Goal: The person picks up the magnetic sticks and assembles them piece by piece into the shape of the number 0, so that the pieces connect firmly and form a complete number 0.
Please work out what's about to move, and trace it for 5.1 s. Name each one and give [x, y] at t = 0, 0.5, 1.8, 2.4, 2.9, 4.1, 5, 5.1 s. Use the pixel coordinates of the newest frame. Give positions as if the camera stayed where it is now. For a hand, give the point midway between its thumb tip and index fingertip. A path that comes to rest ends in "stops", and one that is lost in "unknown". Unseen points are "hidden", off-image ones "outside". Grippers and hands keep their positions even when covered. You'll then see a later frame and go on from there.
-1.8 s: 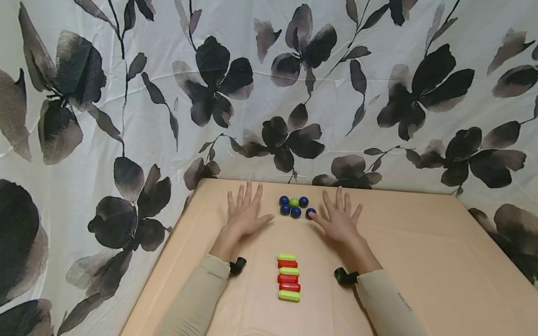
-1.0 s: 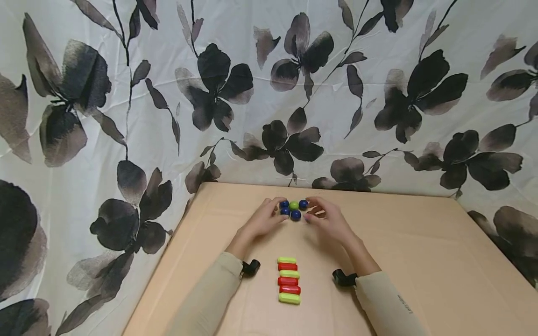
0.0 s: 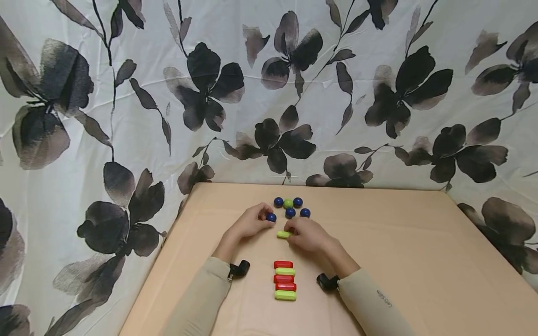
lime green magnetic stick: [285, 234] [284, 222] stops
right hand: [284, 238] [284, 225] [287, 208] [287, 214] [290, 214] [288, 220] [278, 263] [278, 264]

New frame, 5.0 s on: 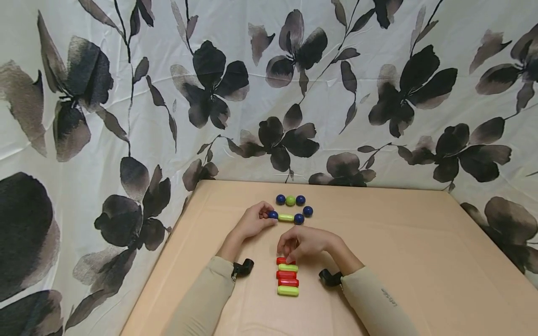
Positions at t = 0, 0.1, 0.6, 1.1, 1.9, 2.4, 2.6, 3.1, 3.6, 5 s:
red magnetic stick: [285, 260] [285, 260] [284, 243] [292, 236] [301, 229] [300, 230] stops
lime green magnetic stick: [288, 268] [288, 268] [288, 268] [288, 268] [288, 268] [288, 268] [288, 268] [288, 268] [288, 268] [281, 241]
left hand: [274, 217] [274, 217] [273, 216] [273, 216] [273, 217] [273, 217] [273, 217] [273, 218] [273, 214] [278, 242]
right hand: [282, 259] [281, 260] [279, 248] [284, 244] [293, 237] [293, 237] [293, 237] [293, 225] [292, 220] [293, 220]

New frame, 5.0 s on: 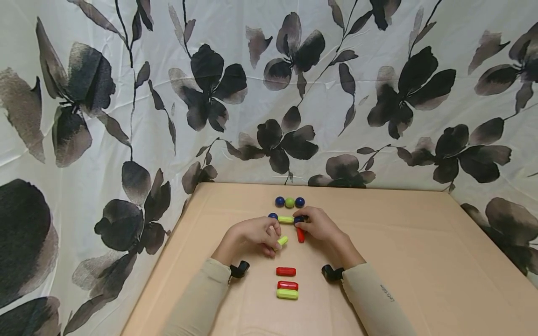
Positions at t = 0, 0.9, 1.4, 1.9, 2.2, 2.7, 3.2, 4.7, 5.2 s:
blue magnetic ball: hidden hidden hidden hidden [308, 213] [311, 218] [308, 224] [303, 247] [302, 247]
lime green magnetic stick: [281, 243] [271, 234] stops
left hand: [278, 245] [273, 233] [276, 231] [274, 215] stops
right hand: [293, 222] [292, 222] [292, 222] [292, 223] [296, 216] [305, 220] [301, 227] [295, 249] [296, 217]

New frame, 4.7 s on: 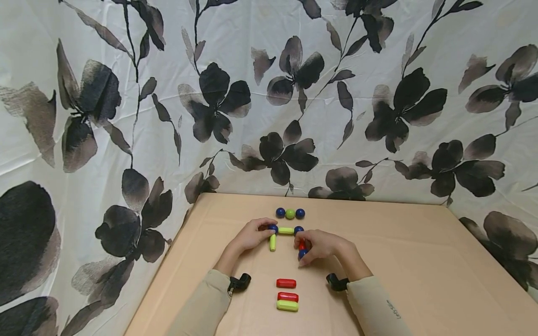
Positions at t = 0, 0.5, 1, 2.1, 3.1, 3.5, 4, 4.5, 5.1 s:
blue magnetic ball: [280, 213] [280, 213] [280, 213] [264, 232] [271, 251] stops
left hand: [274, 228] [274, 225] [279, 210] [266, 233] [276, 255] [275, 252] [276, 251] [276, 223] [275, 225]
right hand: [295, 257] [296, 225] stops

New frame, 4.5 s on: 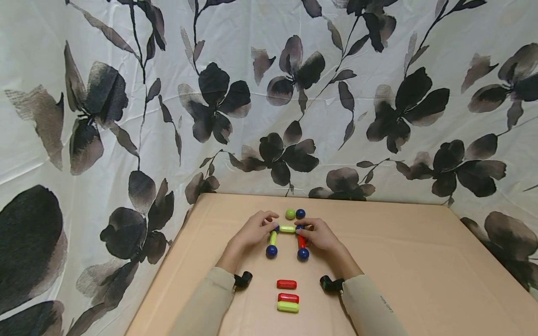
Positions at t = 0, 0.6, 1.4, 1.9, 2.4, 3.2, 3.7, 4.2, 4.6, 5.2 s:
red magnetic stick: [287, 284] [287, 284] [287, 284] [287, 285] [279, 271] [286, 269] [301, 264] [304, 267] stops
right hand: [294, 229] [295, 228] [288, 263] [285, 285] [278, 280] [280, 280] [297, 275] [300, 278] [301, 276] [298, 251]

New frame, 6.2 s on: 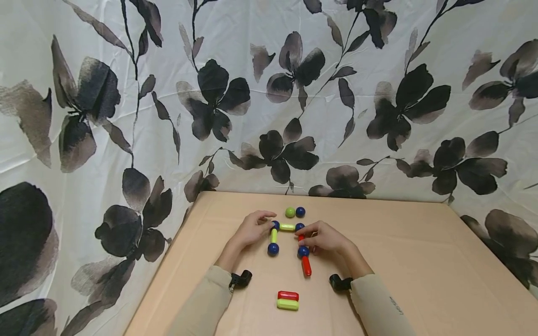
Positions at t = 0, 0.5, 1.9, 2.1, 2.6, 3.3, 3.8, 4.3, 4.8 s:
red magnetic stick: [288, 296] [288, 296] [290, 295] [291, 293] [287, 267] [273, 263] stops
left hand: [273, 220] [277, 239] [290, 296] [289, 295] [289, 269] [275, 269] [272, 269] [273, 269] [279, 238]

